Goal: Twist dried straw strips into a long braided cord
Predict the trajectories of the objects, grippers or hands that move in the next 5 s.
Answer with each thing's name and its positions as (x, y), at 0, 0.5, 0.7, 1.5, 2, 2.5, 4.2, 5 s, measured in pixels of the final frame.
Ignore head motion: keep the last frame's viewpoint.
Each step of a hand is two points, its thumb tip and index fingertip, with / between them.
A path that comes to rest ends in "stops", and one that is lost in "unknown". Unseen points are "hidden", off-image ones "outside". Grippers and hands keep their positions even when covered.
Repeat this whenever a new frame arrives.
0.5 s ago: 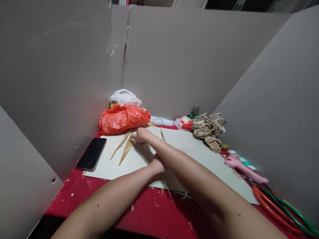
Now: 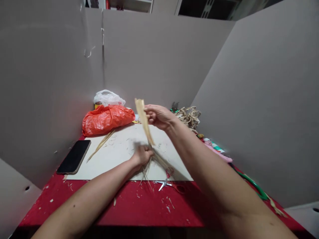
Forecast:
wide dried straw strip: (144, 121) (162, 181) (158, 180) (162, 190) (155, 193) (154, 196) (191, 182) (94, 153)
left hand: (156, 153)/(153, 156) (156, 149)/(154, 155) (153, 148)/(152, 153) (152, 146)/(151, 152) (153, 146)/(151, 152) (154, 147)/(153, 153) (154, 149)/(153, 153) (155, 150)/(155, 152)
right hand: (143, 113)/(144, 112) (160, 163)/(162, 162) (156, 167)/(160, 166) (155, 162)/(158, 165) (155, 161)/(158, 164) (156, 163)/(159, 166) (163, 155)/(166, 162) (163, 153)/(165, 158)

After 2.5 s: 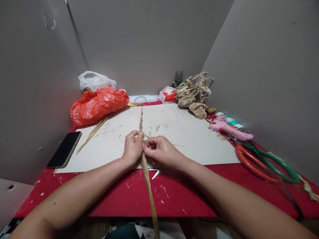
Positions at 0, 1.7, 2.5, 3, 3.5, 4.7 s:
wide dried straw strip: (148, 182) (187, 168) (82, 146) stops
right hand: (144, 151)/(148, 154) (142, 145)/(148, 152) (151, 140)/(154, 145) (148, 138)/(150, 145) (147, 137)/(149, 144) (144, 135)/(146, 142)

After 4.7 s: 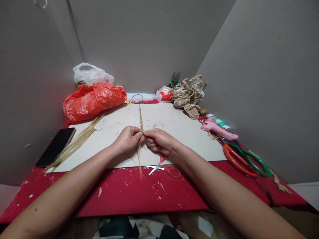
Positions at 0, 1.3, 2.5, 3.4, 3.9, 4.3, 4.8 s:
left hand: (142, 136)/(142, 142) (144, 136)/(144, 136) (143, 135)/(141, 133) (141, 136)/(140, 139) (144, 135)/(141, 136) (143, 135)/(139, 137) (147, 137)/(141, 140)
right hand: (143, 133)/(145, 140) (144, 136)/(148, 137) (144, 137)/(146, 139) (144, 136)/(149, 137) (142, 136)/(147, 141) (145, 139)/(147, 144) (146, 139)/(146, 144)

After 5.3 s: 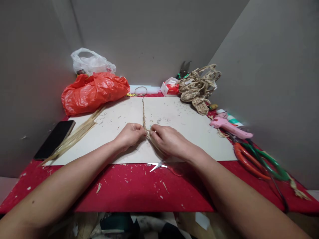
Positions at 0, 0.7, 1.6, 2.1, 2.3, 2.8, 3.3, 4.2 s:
left hand: (146, 133)/(144, 136) (150, 130)/(142, 136) (149, 131)/(147, 138) (145, 138)/(147, 143) (146, 141)/(151, 141) (145, 132)/(143, 138) (147, 135)/(145, 140) (148, 135)/(145, 139)
right hand: (151, 133)/(152, 137) (148, 137)/(147, 141) (144, 129)/(152, 140) (143, 131)/(152, 139) (143, 134)/(152, 139) (145, 134)/(147, 137) (147, 138)/(147, 145) (150, 136)/(152, 143)

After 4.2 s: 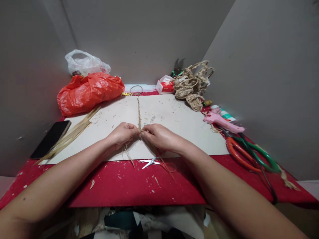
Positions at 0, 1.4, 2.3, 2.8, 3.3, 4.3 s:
left hand: (141, 132)/(138, 136) (140, 129)/(136, 133) (138, 136)/(136, 140) (135, 126)/(133, 134) (139, 132)/(140, 137) (139, 134)/(136, 138)
right hand: (142, 133)/(145, 140) (139, 122)/(142, 133) (138, 131)/(146, 137) (139, 131)/(143, 133) (138, 134)/(140, 137) (143, 134)/(143, 142)

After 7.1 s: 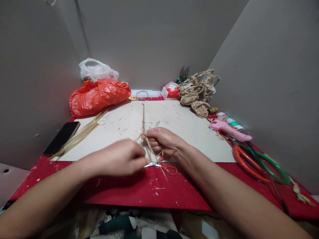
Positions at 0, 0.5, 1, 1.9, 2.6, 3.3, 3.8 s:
left hand: (148, 160)/(138, 168) (144, 135)/(144, 142) (145, 138)/(141, 141) (144, 137)/(142, 141) (143, 137)/(141, 143) (141, 151)/(140, 152) (139, 138)/(140, 145)
right hand: (143, 135)/(145, 139) (143, 136)/(146, 141) (147, 139)/(150, 146) (143, 158)/(151, 167) (138, 135)/(145, 144) (139, 139)/(148, 144) (139, 139)/(143, 144)

